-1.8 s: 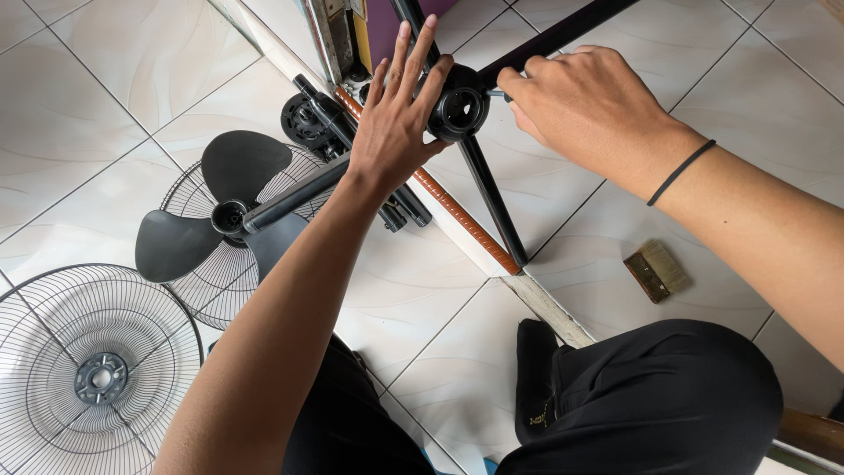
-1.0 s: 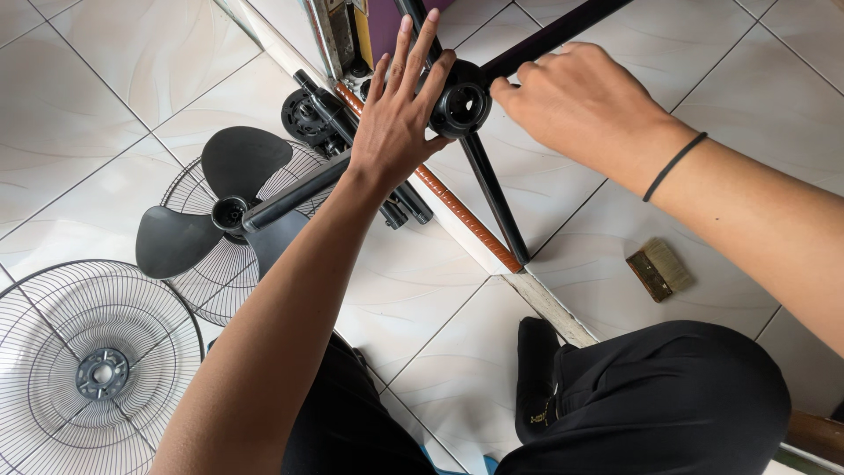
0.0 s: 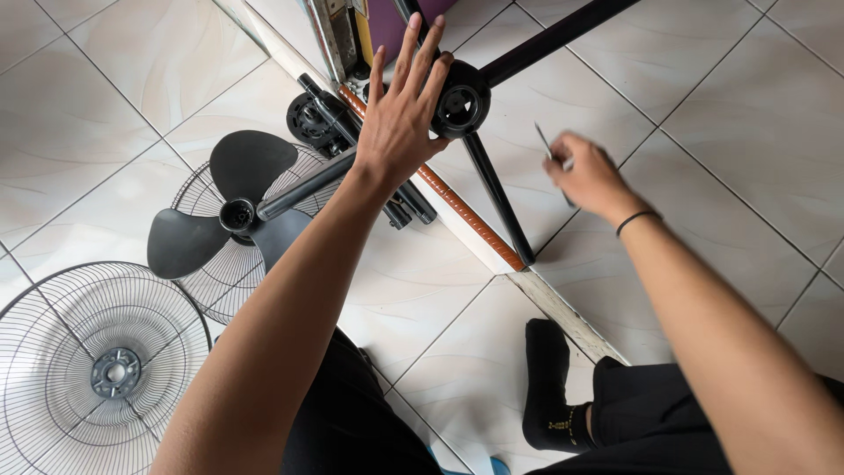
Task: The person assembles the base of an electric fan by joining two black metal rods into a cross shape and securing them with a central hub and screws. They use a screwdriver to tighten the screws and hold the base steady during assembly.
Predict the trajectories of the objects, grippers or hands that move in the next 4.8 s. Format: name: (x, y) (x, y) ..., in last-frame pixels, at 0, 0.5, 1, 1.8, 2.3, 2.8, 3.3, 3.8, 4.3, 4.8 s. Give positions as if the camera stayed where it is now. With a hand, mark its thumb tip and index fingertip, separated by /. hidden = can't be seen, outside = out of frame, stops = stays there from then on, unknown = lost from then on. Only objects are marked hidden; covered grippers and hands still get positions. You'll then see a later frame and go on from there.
black cross-shaped fan base: (458, 103) (462, 103) (483, 106) (508, 136) (472, 130) (465, 121) (462, 121) (462, 110) (468, 110) (470, 109)
black-handled screwdriver: (555, 164) (550, 227) (550, 227) (550, 227) (550, 227) (546, 223) (557, 195) (576, 88) (545, 108) (525, 98)
left hand: (448, 142)/(446, 55) (453, 145)/(450, 57) (474, 149)/(470, 60) (478, 189)/(527, 84) (464, 169)/(473, 84) (455, 162)/(467, 77) (451, 166)/(466, 73) (452, 152)/(463, 64) (457, 162)/(457, 65) (456, 159)/(454, 68)
right hand: (541, 163)/(551, 160) (519, 192)/(519, 158) (486, 158)/(500, 152) (549, 147)/(574, 127) (518, 126)/(520, 82) (546, 228)/(556, 198) (550, 202)/(556, 195) (566, 104)/(574, 91) (540, 120)/(546, 106) (529, 109)/(514, 88)

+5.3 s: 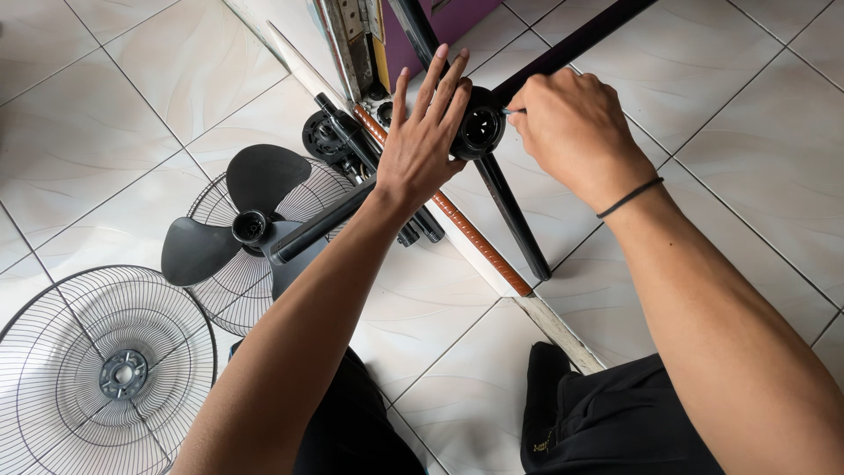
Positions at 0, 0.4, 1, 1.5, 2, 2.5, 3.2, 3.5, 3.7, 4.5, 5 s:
black-handled screwdriver: (512, 112) (534, 121) (548, 98) (537, 99) (540, 101) (536, 105) (535, 100) (543, 97) (542, 95) (544, 98) (538, 100)
left hand: (463, 171)/(466, 81) (464, 169)/(467, 81) (462, 168)/(468, 75) (463, 167)/(470, 64) (462, 167)/(470, 67) (463, 167)/(469, 68) (460, 168)/(467, 70) stops
right hand: (513, 118)/(518, 111) (529, 131)/(524, 106) (544, 79)/(564, 97) (531, 92)/(548, 90) (534, 94)/(548, 93) (531, 97)/(542, 95) (533, 97)/(545, 85) (531, 111)/(554, 63) (540, 102)/(550, 68) (539, 97)/(555, 95) (536, 99)/(547, 95)

